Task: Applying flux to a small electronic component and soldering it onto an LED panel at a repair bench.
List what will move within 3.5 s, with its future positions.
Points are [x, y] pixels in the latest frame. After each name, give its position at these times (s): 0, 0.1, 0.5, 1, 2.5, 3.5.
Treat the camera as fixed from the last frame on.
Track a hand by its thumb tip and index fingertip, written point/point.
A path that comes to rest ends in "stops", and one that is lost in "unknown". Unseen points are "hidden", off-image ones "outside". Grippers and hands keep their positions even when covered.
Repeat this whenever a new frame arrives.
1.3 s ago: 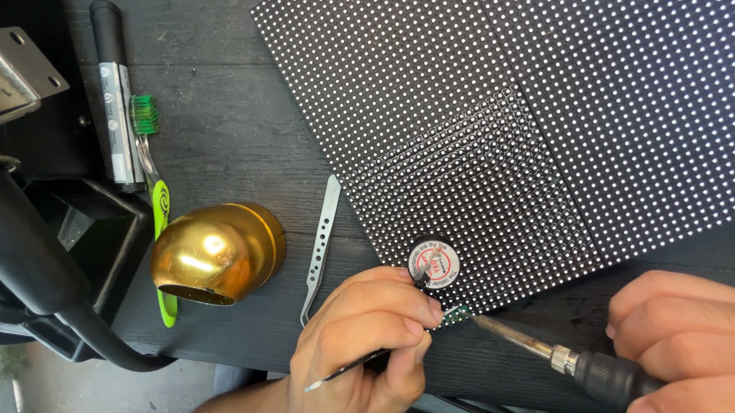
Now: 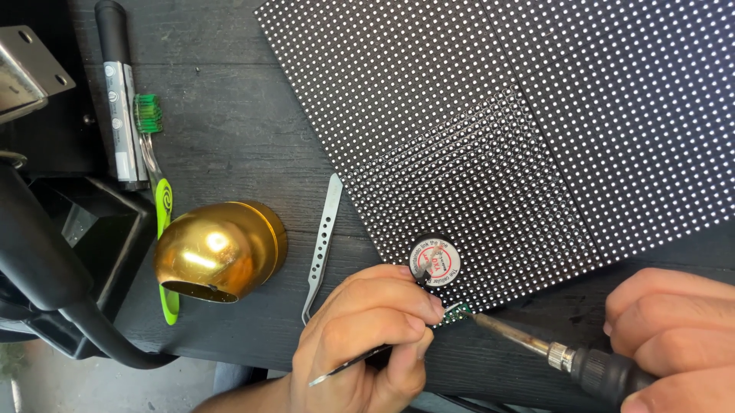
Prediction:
soldering iron with black handle: [585, 366] [585, 366] [602, 374] [616, 360] [596, 370] [599, 370]
black tweezers: [371, 352] [371, 353] [371, 353] [369, 356] [345, 351] [345, 353]
left hand: [417, 334]/[414, 330] [417, 335]/[414, 331] [417, 334]/[414, 330] [414, 338]/[410, 334] [387, 349]/[381, 338] [389, 355]/[379, 342]
right hand: outside/[623, 410] outside/[622, 409] [636, 397]/outside outside/[667, 412] outside outside

